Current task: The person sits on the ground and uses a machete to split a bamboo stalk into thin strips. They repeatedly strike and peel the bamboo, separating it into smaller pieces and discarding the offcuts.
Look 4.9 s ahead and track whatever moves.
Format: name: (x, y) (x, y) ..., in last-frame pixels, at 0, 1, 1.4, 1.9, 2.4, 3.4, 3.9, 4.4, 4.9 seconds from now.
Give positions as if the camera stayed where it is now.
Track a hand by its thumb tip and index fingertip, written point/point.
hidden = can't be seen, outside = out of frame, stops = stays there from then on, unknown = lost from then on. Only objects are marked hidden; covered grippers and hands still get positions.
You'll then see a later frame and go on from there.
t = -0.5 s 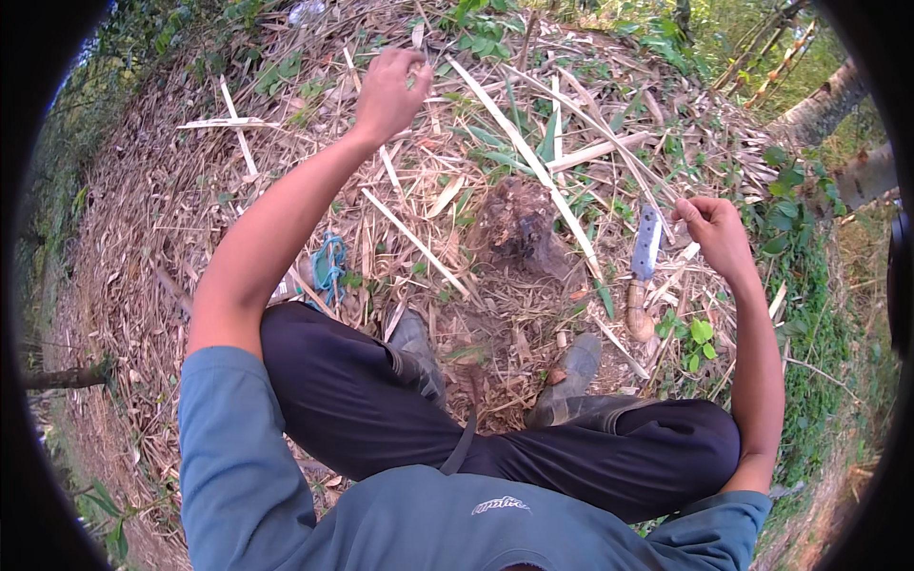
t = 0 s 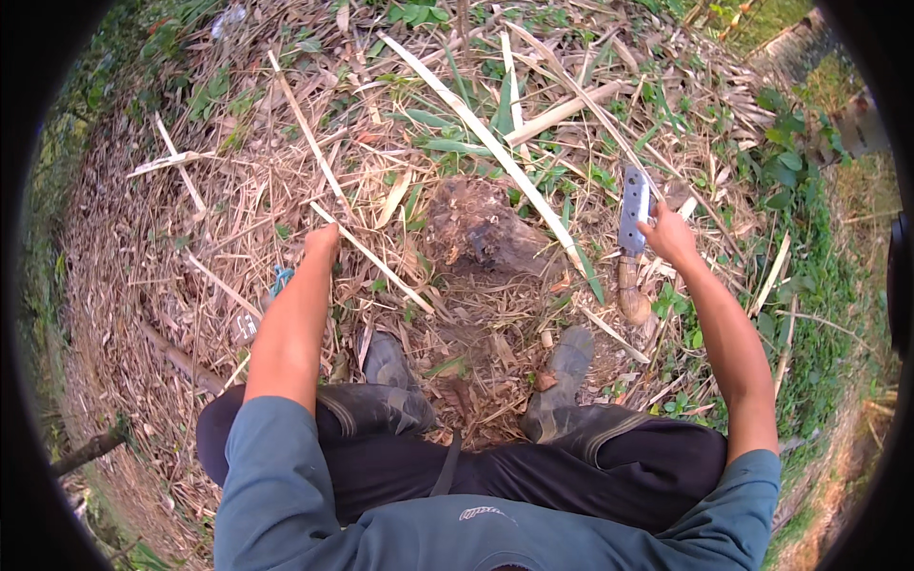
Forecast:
machete with perforated blade and wooden handle: (631, 233) (667, 208) hidden hidden hidden hidden hidden hidden hidden
short flat bamboo strip: (371, 257) (236, 90) (407, 164) (521, 198) (564, 206) (541, 241) (537, 242) (543, 243) (551, 245)
left hand: (328, 226)/(328, 236) (257, 96)/(299, 102) (335, 178)/(405, 201) (572, 256)/(570, 196) (645, 278)/(607, 228) (599, 297)/(547, 297) (604, 300)/(543, 300) (613, 300)/(551, 303) (625, 314)/(569, 314)
right hand: (640, 221)/(656, 212) (665, 241)/(665, 254) (844, 282)/(812, 244) (761, 387)/(753, 357) (760, 382)/(756, 316) (705, 472)/(696, 446) (737, 434)/(720, 413) (754, 436)/(735, 418) (757, 446)/(732, 432)

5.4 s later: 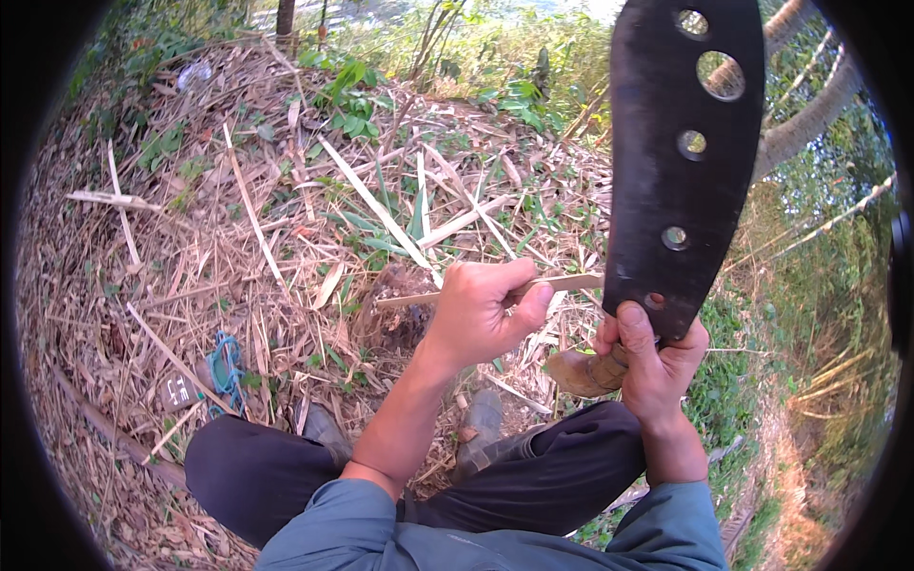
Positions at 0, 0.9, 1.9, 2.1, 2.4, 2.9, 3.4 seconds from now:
machete with perforated blade and wooden handle: (674, 207) (667, 130) (620, 118) (626, 116) (619, 118) (620, 121) (615, 110)
short flat bamboo strip: (491, 291) (508, 259) (516, 215) (517, 216) (514, 216) (519, 216) (523, 209)
left hand: (549, 289)/(518, 302) (569, 233)/(554, 257) (562, 195)/(563, 224) (562, 196)/(563, 225) (559, 196)/(560, 224) (566, 197)/(565, 218) (543, 194)/(542, 176)
right hand: (628, 303)/(617, 312) (650, 239)/(650, 225) (617, 200)/(625, 178) (621, 199)/(628, 181) (617, 200)/(623, 179) (621, 200)/(625, 172) (621, 181)/(617, 179)

